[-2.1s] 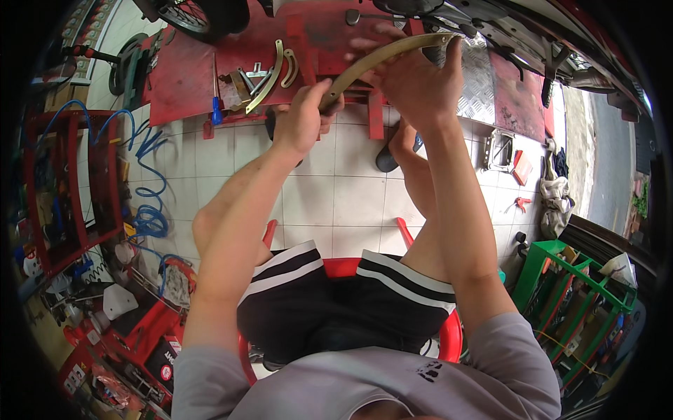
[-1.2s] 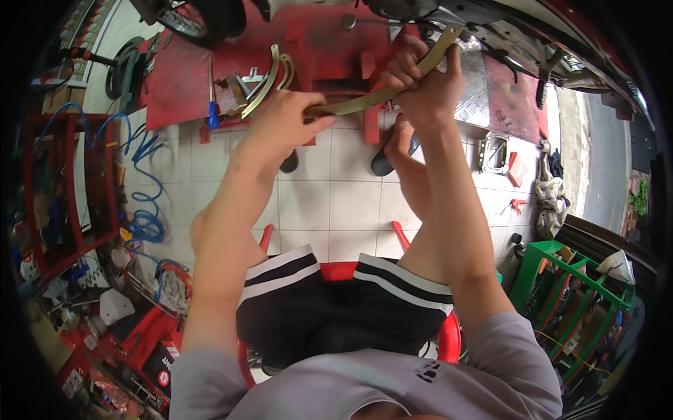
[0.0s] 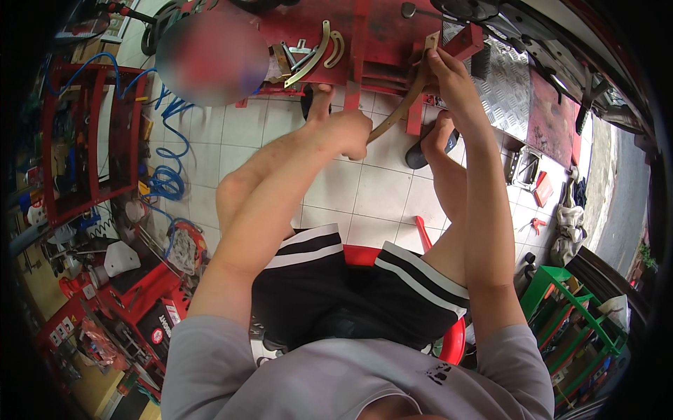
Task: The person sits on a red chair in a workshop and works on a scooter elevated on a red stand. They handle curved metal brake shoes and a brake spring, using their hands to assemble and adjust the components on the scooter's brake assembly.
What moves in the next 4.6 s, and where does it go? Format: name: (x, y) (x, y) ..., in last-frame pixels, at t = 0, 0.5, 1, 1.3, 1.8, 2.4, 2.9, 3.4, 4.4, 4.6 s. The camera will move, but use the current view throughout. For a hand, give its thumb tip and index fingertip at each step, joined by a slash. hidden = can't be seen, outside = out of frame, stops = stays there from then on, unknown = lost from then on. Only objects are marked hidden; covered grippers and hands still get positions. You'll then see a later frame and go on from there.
long curved brass-coloured metal bar: (409, 101) (387, 79) (390, 73) (394, 81) (382, 64) (377, 57) (355, 100) (374, 120) (459, 130) (378, 56)
left hand: (349, 150)/(352, 145) (340, 94)/(328, 96) (348, 113)/(341, 112) (362, 129)/(356, 130) (318, 85)/(321, 74) (315, 56)/(316, 39) (322, 37)/(328, 33) (346, 49)/(353, 43) (360, 127)/(358, 120) (385, 129)/(388, 123)
right hand: (429, 51)/(413, 57) (413, 87)/(382, 73) (407, 68)/(395, 54) (408, 58)/(405, 56) (445, 56)/(421, 55) (413, 77)/(406, 75) (365, 115)/(361, 127) (363, 72)/(347, 80) (446, 40)/(433, 52) (382, 76)/(386, 74)

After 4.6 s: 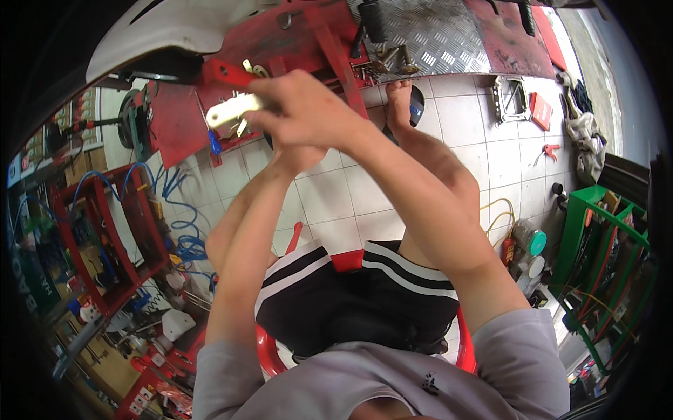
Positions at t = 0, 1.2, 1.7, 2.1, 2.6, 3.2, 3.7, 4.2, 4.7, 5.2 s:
long curved brass-coloured metal bar: (244, 105) (338, 119) (344, 119) (348, 117) (356, 125) (300, 84) (299, 87) (300, 91) (361, 167) (310, 138)
small silver bolt: hidden hidden hidden (369, 77) (372, 92) (264, 98) (266, 97) (273, 92) (265, 101) hidden
left hand: (332, 137)/(335, 129) (366, 98)/(367, 89) (367, 76)/(362, 73) (369, 71)/(366, 65) (375, 91)/(372, 85) (261, 104)/(259, 95) (269, 103)/(266, 97) (278, 98)/(271, 87) (263, 103)/(267, 97) (258, 103)/(259, 96)
right hand: (252, 121)/(265, 111) (261, 127)/(275, 121) (269, 129)/(282, 123) (276, 121)/(287, 116) (271, 130)/(284, 121) (306, 93)/(313, 87) (303, 94)/(312, 90) (301, 98)/(310, 92) (291, 115)/(264, 97) (288, 91)/(288, 79)

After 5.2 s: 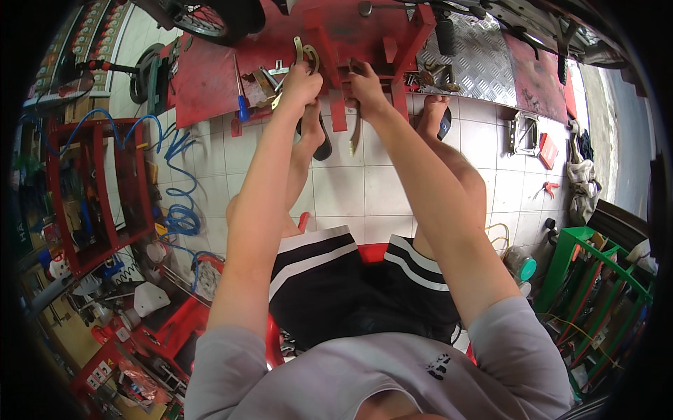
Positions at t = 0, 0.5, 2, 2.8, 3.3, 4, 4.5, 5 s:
long curved brass-coloured metal bar: (356, 124) (335, 125) (358, 127) (358, 133) (359, 134) (416, 144) (431, 157) (414, 186)
left hand: (317, 75)/(316, 70) (328, 77)/(330, 73) (342, 74)/(341, 72) (346, 77)/(336, 69) (333, 72)/(333, 73) (357, 76)/(360, 78) (362, 75)/(359, 68) (342, 110)/(340, 105)
right hand: (350, 73)/(349, 62) (343, 81)/(344, 67) (349, 77)/(347, 64) (338, 84)/(343, 62) (343, 87)/(341, 66) (377, 95)/(365, 76) (380, 95)/(386, 79) (371, 105)/(349, 85)

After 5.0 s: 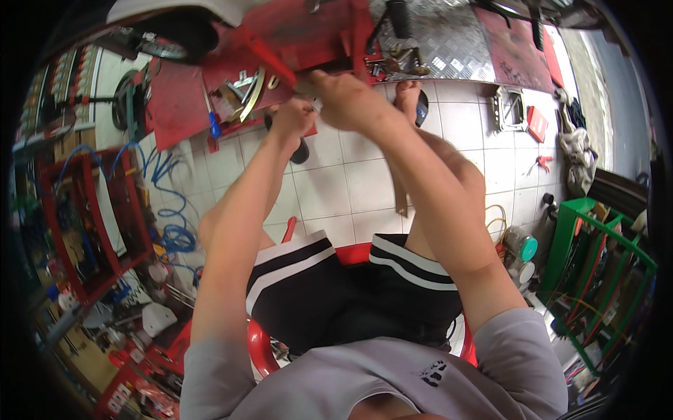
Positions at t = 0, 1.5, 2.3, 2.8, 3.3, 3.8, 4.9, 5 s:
long curved brass-coloured metal bar: (396, 178) hidden hidden (302, 47) stops
left hand: (312, 111)/(310, 106) (362, 76)/(352, 77) (178, 235)/(182, 232) (234, 294)/(242, 282) (266, 307)/(261, 290) (299, 204)/(299, 207) (457, 65)/(444, 82) (496, 59)/(484, 72)
right hand: (331, 104)/(307, 87) (364, 123)/(362, 116) (504, 191)/(504, 176) (500, 279)/(499, 263) (481, 298)/(488, 282) (477, 298)/(486, 291) (527, 346)/(517, 339) (545, 349)/(536, 342)

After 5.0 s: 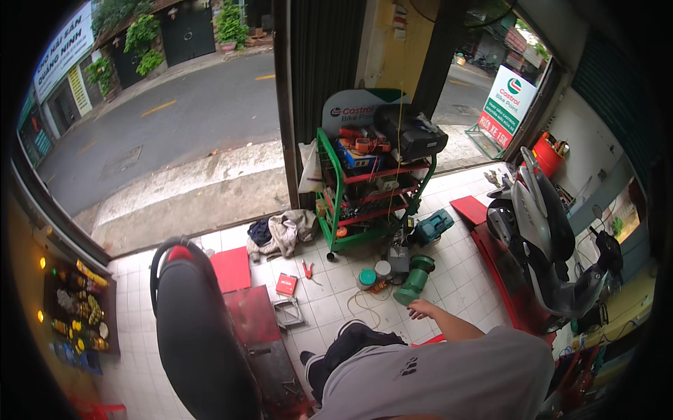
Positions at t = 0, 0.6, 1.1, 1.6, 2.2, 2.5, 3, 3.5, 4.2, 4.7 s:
thin fan pull cord: hidden (415, 74) (411, 55) (411, 58) (418, 60) hidden hidden hidden hidden hidden
left hand: (299, 391)/(305, 393) (292, 326)/(296, 330) (309, 210)/(311, 215) (309, 206)/(311, 211) (294, 249)/(296, 253) (338, 367)/(343, 366) (368, 413)/(367, 409) (442, 349)/(444, 343) outside outside
right hand: (409, 307)/(407, 309) (413, 109)/(409, 108) (396, 81)/(399, 79) (401, 80)/(401, 89) (406, 86)/(410, 83) (425, 130)/(424, 132) (364, 268)/(363, 269) (271, 284)/(271, 289) (408, 327)/(410, 322) (396, 339)/(401, 338)

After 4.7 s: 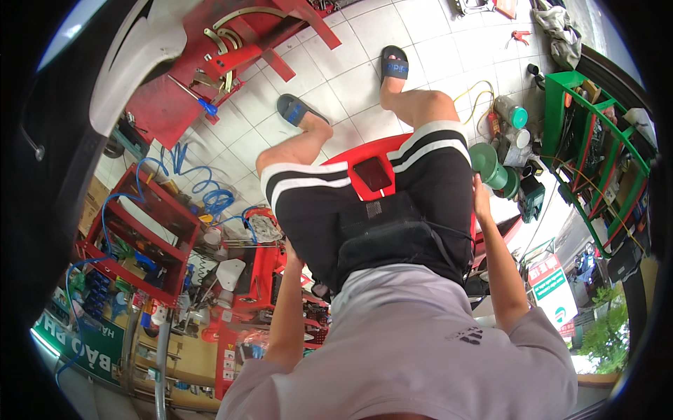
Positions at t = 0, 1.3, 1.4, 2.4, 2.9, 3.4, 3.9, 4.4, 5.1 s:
left hand: (295, 230)/(302, 231) (375, 134)/(378, 129) (376, 135)/(379, 130) unknown
right hand: (479, 175)/(467, 176) (417, 157)/(414, 138) (419, 156)/(415, 138) unknown

